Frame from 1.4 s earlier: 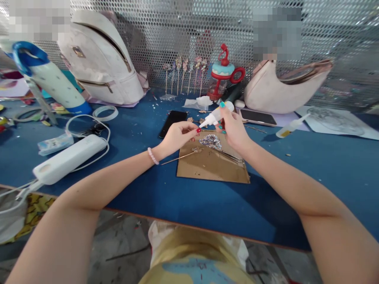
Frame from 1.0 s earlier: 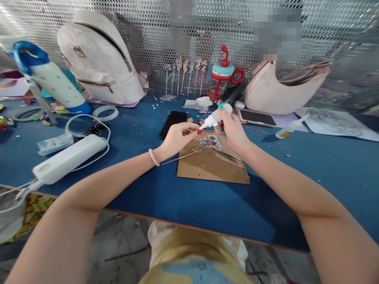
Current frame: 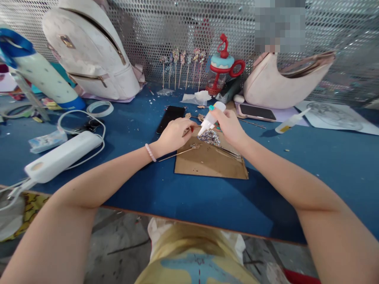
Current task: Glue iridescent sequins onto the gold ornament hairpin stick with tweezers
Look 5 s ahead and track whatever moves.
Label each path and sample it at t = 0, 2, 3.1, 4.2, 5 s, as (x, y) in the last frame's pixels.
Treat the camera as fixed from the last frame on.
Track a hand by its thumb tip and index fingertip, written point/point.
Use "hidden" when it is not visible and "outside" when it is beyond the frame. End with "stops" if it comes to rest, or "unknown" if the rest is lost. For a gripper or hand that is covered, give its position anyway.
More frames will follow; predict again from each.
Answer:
white glue bottle with yellow label: (211, 118) (217, 112) (206, 130) stops
left hand: (191, 131)/(197, 131) (193, 130)/(194, 135) (197, 126)/(205, 122) (203, 135)/(204, 128) (202, 132)/(202, 128)
right hand: (208, 107)/(213, 122) (221, 95)/(219, 112) (203, 130)/(210, 133) (200, 128)/(208, 133) (198, 126)/(208, 134)

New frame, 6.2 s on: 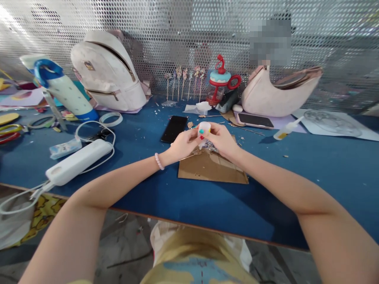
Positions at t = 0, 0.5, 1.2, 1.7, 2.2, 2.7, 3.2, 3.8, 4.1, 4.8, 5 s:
white glue bottle with yellow label: (204, 133) (203, 136) (202, 132) (204, 130) (202, 128) (202, 124) (203, 124) (201, 137) (199, 134) stops
left hand: (206, 137)/(206, 138) (207, 136)/(206, 140) (204, 139)/(201, 130) (206, 142)/(196, 126) (205, 145)/(195, 123) (205, 145)/(199, 129) (204, 145)/(197, 124) (200, 137)/(194, 118) (198, 138)/(198, 121) (198, 139)/(198, 132) (201, 141)/(201, 133)
right hand: (199, 132)/(197, 129) (198, 133)/(196, 133) (199, 134)/(195, 128) (194, 117)/(199, 127) (196, 107)/(198, 130) (208, 102)/(198, 132) (206, 104)/(195, 131) (191, 129)/(197, 127) (193, 135)/(197, 137) (192, 135)/(202, 135) (194, 137)/(203, 138)

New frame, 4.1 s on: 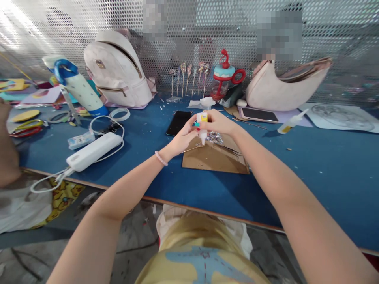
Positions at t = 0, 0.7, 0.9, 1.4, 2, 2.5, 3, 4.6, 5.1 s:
white glue bottle with yellow label: (203, 125) (198, 124) (200, 125) (201, 125) (204, 127) (204, 127) (204, 130) (161, 114) (161, 114)
left hand: (201, 130)/(202, 114) (201, 131)/(201, 124) (204, 133)/(204, 126) (204, 134)/(203, 129) (206, 135)/(201, 132) (206, 135)/(202, 130) (202, 123)/(205, 119) (166, 121)/(162, 119) (166, 123)/(159, 116)
right hand: (196, 126)/(201, 129) (196, 127)/(205, 127) (198, 129)/(206, 130) (196, 129)/(204, 131) (196, 131)/(202, 132) (198, 129)/(205, 132) (206, 116)/(203, 124) (282, 103)/(312, 82) (295, 107)/(291, 104)

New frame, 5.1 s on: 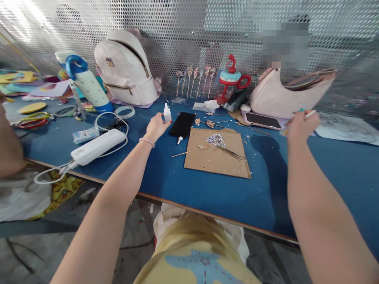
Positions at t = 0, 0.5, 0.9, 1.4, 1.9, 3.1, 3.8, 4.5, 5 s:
white glue bottle with yellow label: (298, 125) (207, 131) (190, 152) (187, 158) (187, 159) (183, 166) (183, 167) stops
left hand: (170, 123)/(164, 116) (178, 131)/(177, 131) (180, 135)/(181, 136) (198, 128)/(197, 138) (198, 127)/(199, 146) (200, 132)/(199, 147) (202, 133)/(200, 148) (202, 135)/(200, 150) (204, 139)/(201, 153)
right hand: (299, 115)/(296, 112) (204, 121)/(202, 127) (190, 148)/(186, 149) (185, 155)/(182, 159) (184, 154)/(182, 161) (179, 157)/(176, 166) (178, 157)/(178, 167) (177, 158)/(178, 168) (178, 159)/(180, 170)

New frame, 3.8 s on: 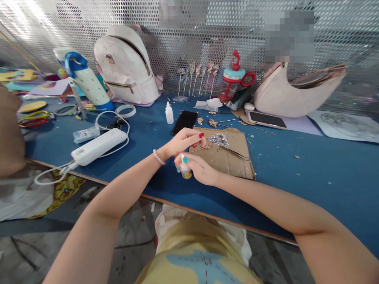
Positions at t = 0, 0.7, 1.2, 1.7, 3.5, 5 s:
white glue bottle with yellow label: (185, 168) (186, 169) (188, 170) (187, 170) (185, 170) (165, 163)
scissors with red and yellow handles: (41, 118) (41, 118) (41, 118) (41, 118) (87, 133) (159, 173)
left hand: (207, 134)/(203, 149) (206, 136)/(204, 151) (209, 140)/(205, 154) (209, 140)/(202, 155) (95, 131)/(94, 125) (167, 181)/(169, 167)
right hand: (181, 158)/(180, 168) (180, 159)/(181, 169) (181, 160)/(183, 171) (182, 161)/(182, 172) (180, 164)/(183, 177) (163, 164)/(161, 166)

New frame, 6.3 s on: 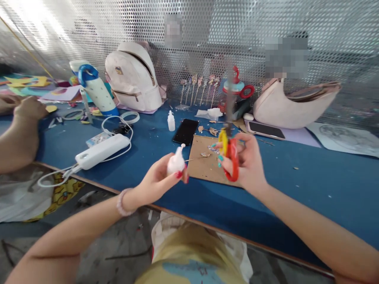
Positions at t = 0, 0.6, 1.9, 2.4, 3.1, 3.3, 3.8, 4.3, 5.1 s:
white glue bottle with yellow label: (176, 163) (193, 143) (192, 152) (191, 156) (191, 157) (191, 156) (191, 156) (193, 160) (196, 161)
scissors with red and yellow handles: (229, 130) (243, 138) (221, 154) (221, 157) (221, 158) (221, 157) (220, 158) (221, 162) (221, 162)
left hand: (180, 171)/(183, 170) (202, 146)/(202, 142) (198, 156)/(199, 153) (199, 160)/(198, 159) (199, 161)/(199, 159) (200, 161)/(198, 160) (200, 161)/(195, 163) (199, 165)/(195, 167) (207, 166)/(198, 169)
right hand: (217, 159)/(231, 144) (227, 153)/(238, 142) (218, 164)/(228, 148) (220, 166)/(227, 148) (218, 167)/(226, 147) (218, 167)/(226, 148) (217, 167)/(225, 151) (213, 177)/(226, 159) (214, 166)/(230, 165)

